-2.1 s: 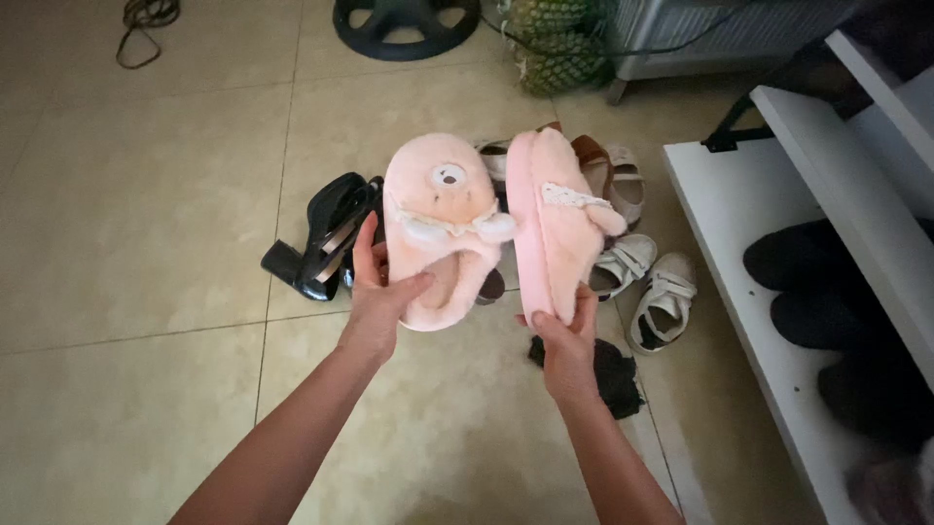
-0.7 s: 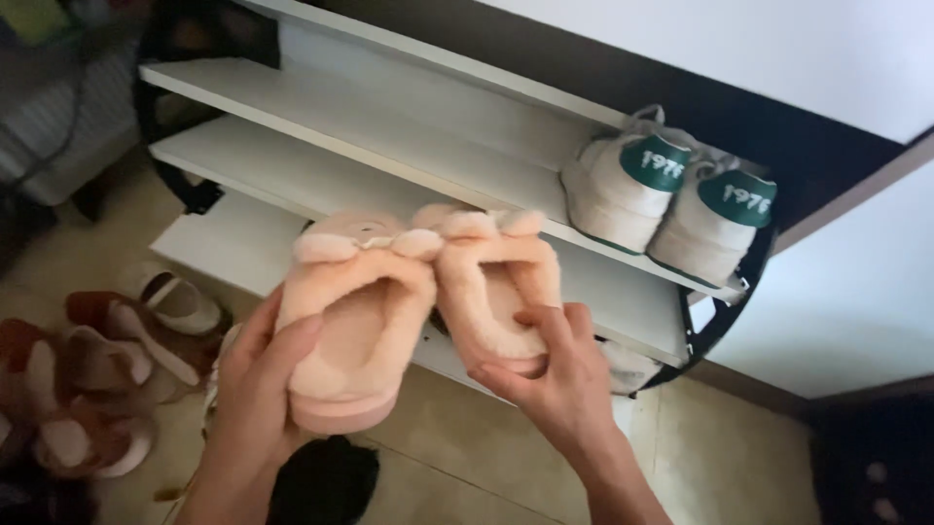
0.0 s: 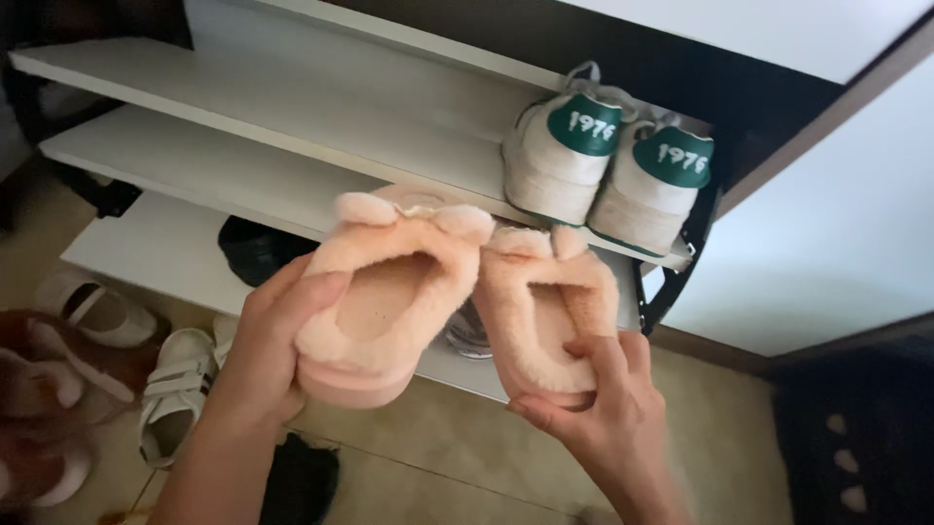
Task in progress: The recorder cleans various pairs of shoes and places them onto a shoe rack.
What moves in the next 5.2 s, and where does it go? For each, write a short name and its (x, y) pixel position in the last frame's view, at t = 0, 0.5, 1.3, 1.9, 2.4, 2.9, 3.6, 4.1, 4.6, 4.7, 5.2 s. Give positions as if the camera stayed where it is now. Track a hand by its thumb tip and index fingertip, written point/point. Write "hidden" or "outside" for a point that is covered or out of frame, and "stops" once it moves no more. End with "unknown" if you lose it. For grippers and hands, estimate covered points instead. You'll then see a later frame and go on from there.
pink fluffy slipper: (391, 295) (402, 281) (464, 262) (495, 260) (512, 260) (509, 252) (525, 249) (529, 243) (531, 244) (535, 246) (503, 248)
pink fluffy slipper: (547, 314) (568, 310) (567, 288) (564, 294) (569, 284) (582, 281) (584, 274) (579, 268) (569, 273) (572, 274) (550, 319)
left hand: (328, 275)/(357, 251) (356, 251)/(382, 247) (425, 239)/(421, 216) (467, 234)/(453, 215) (493, 229)/(469, 209) (527, 299)/(481, 217) (542, 271)/(512, 199) (541, 270)/(513, 223) (530, 274)/(514, 230) (525, 271)/(512, 230) (467, 370)/(425, 309)
right hand: (517, 405)/(573, 349) (539, 423)/(604, 298) (532, 350)/(567, 255) (546, 375)/(568, 266) (552, 348)/(577, 250) (562, 337)/(590, 290) (576, 313)/(596, 266) (576, 313)/(599, 254) (573, 309)/(599, 267) (576, 311)/(604, 277) (459, 469)/(435, 376)

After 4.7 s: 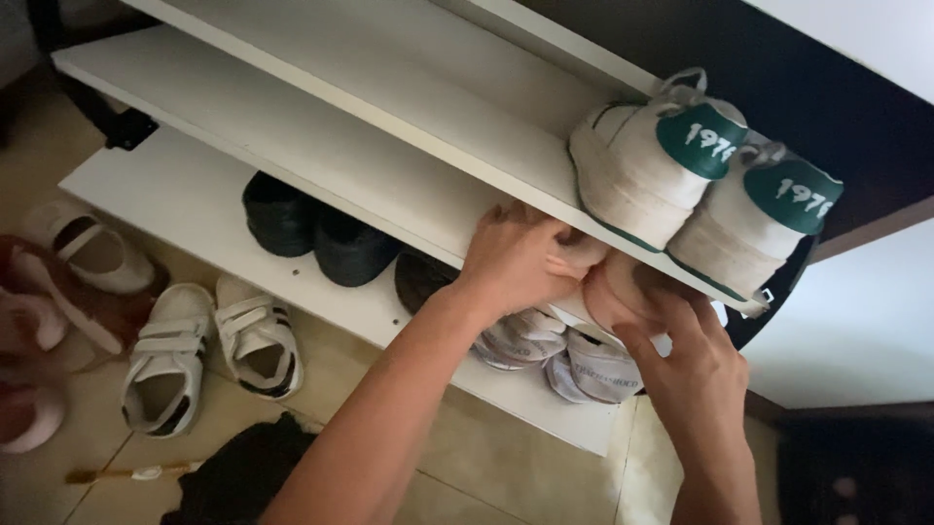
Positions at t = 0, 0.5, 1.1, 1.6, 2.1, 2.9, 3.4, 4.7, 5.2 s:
pink fluffy slipper: (579, 252) (559, 232) stops
pink fluffy slipper: (625, 292) (626, 320) stops
left hand: (571, 280)/(565, 232) (503, 380)/(470, 307) (161, 522)/(156, 484) outside outside outside outside outside outside
right hand: (621, 332)/(657, 300) (480, 486)/(467, 381) outside outside outside/(52, 511) outside outside outside outside

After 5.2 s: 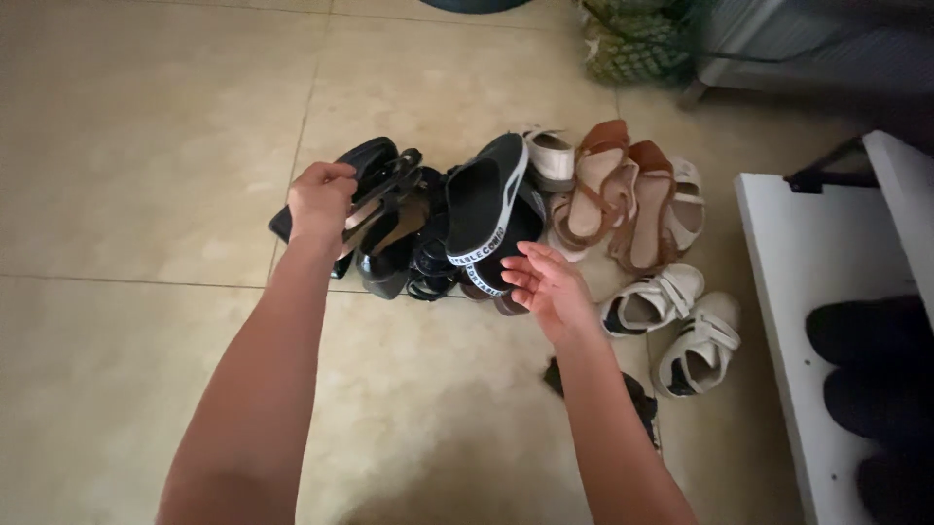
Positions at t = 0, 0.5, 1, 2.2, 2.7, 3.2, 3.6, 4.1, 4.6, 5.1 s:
black patent Mary Jane heel: (394, 236) (394, 236) (394, 236) hidden hidden hidden (584, 221) (599, 254) (592, 272) (607, 292)
black patent Mary Jane heel: (358, 175) (358, 175) (358, 175) (358, 175) (358, 175) (358, 175) (358, 175) (358, 175) (341, 196) (342, 190)
left hand: (352, 184)/(355, 172) (411, 197)/(409, 184) (367, 212)/(358, 209) unknown
right hand: (536, 255)/(525, 246) (556, 263)/(547, 254) (536, 273)/(527, 263) (530, 281)/(516, 273) (535, 285)/(521, 277) (551, 281)/(537, 266) (604, 273)/(563, 274) (601, 298)/(590, 310) (614, 306)/(591, 288) (631, 326)/(587, 293)

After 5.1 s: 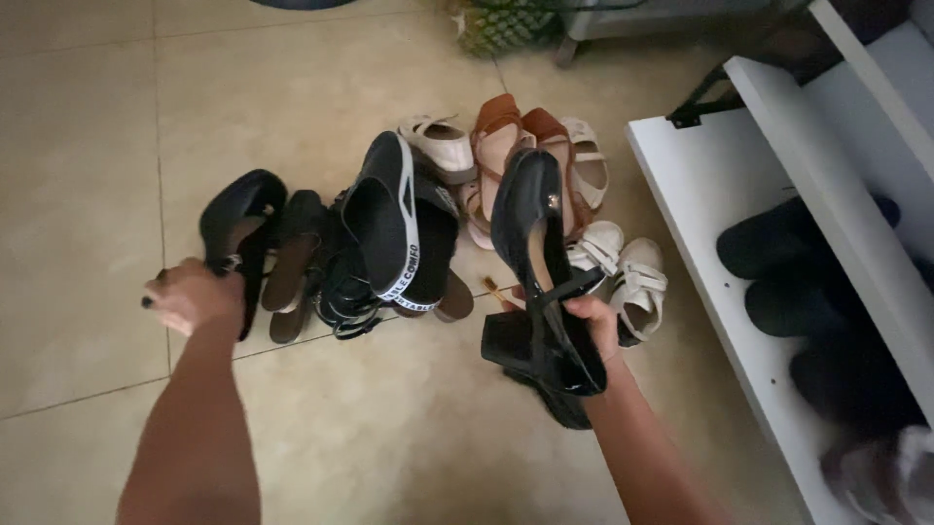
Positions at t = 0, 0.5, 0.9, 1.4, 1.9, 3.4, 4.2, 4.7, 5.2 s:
black patent Mary Jane heel: (543, 277) (489, 397) (454, 431) (546, 496) stops
black patent Mary Jane heel: (238, 245) (103, 299) (249, 454) (266, 449) (310, 405) hidden (567, 295) (515, 364) (554, 364)
dark cleaning cloth: (562, 404) (562, 404) (562, 404) (559, 393) (548, 385) (570, 325) (614, 275) (616, 252) (657, 241)
left hand: (229, 278)/(184, 275) (65, 341)/(71, 349) (213, 457)/(211, 463) (222, 425)/(190, 429) (321, 418)/(310, 411) unknown
right hand: (575, 305)/(525, 283) (525, 376)/(472, 338) (471, 418)/(453, 401) (558, 412)/(532, 365) (551, 388)/(543, 365) (590, 321)/(566, 315) (596, 305)/(641, 255) (633, 264)/(663, 227) (652, 257)/(680, 223)

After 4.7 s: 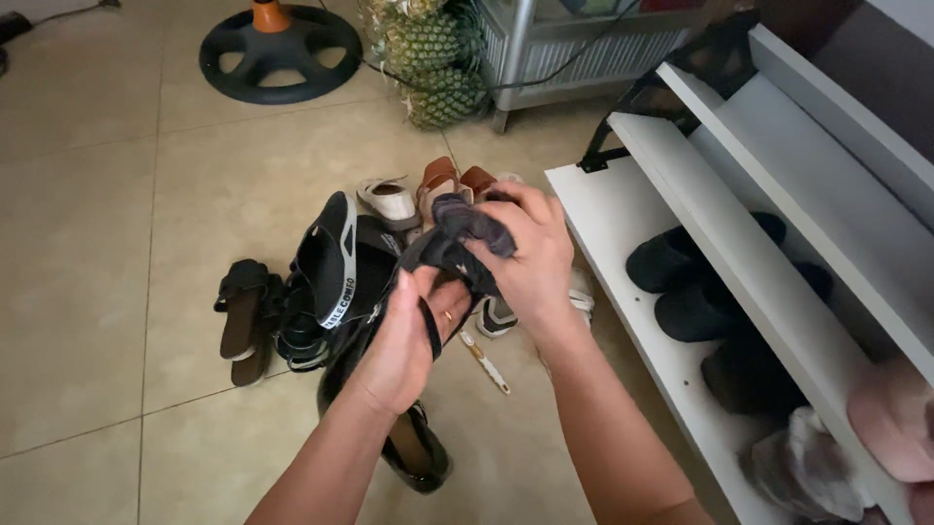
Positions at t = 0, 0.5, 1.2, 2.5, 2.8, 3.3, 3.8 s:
black patent Mary Jane heel: (376, 328) (384, 313) (354, 349) (393, 300) (444, 257) (433, 246) (406, 230)
dark cleaning cloth: (460, 238) (494, 227) (409, 301) (524, 233) (518, 231) (537, 258) (448, 309)
left hand: (399, 270)/(455, 258) (468, 330)/(482, 270) (490, 362)/(498, 334) (471, 344)/(474, 272) (448, 321)/(457, 245) (390, 283)/(398, 249) (360, 260)/(381, 210)
right hand: (470, 245)/(479, 212) (485, 239)/(497, 210) (421, 330)/(399, 306) (510, 248)/(530, 218) (504, 272)/(522, 240) (526, 262)/(542, 239) (442, 308)/(453, 290)

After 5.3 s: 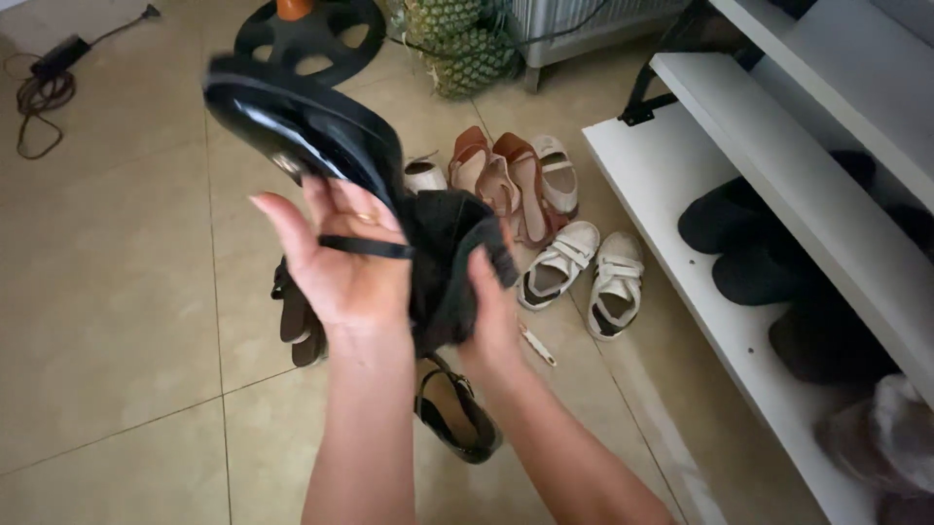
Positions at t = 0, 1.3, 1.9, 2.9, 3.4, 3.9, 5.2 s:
black patent Mary Jane heel: (350, 182) (506, 386) (452, 333) (484, 312) (447, 280) (384, 218) (408, 228)
dark cleaning cloth: (460, 262) (501, 265) (526, 268) (558, 247) (440, 246) (471, 284) (539, 283)
left hand: (263, 205)/(305, 176) (406, 436)/(457, 415) (462, 319)/(471, 305) (491, 334)/(495, 323) (410, 243)/(436, 232) (350, 227)/(360, 215) (339, 228)/(367, 223)
right hand: (482, 253)/(473, 226) (516, 278)/(473, 256) (540, 314)/(494, 220) (533, 206)/(538, 200) (441, 274)/(457, 218) (478, 320)/(491, 244) (535, 280)/(540, 254)

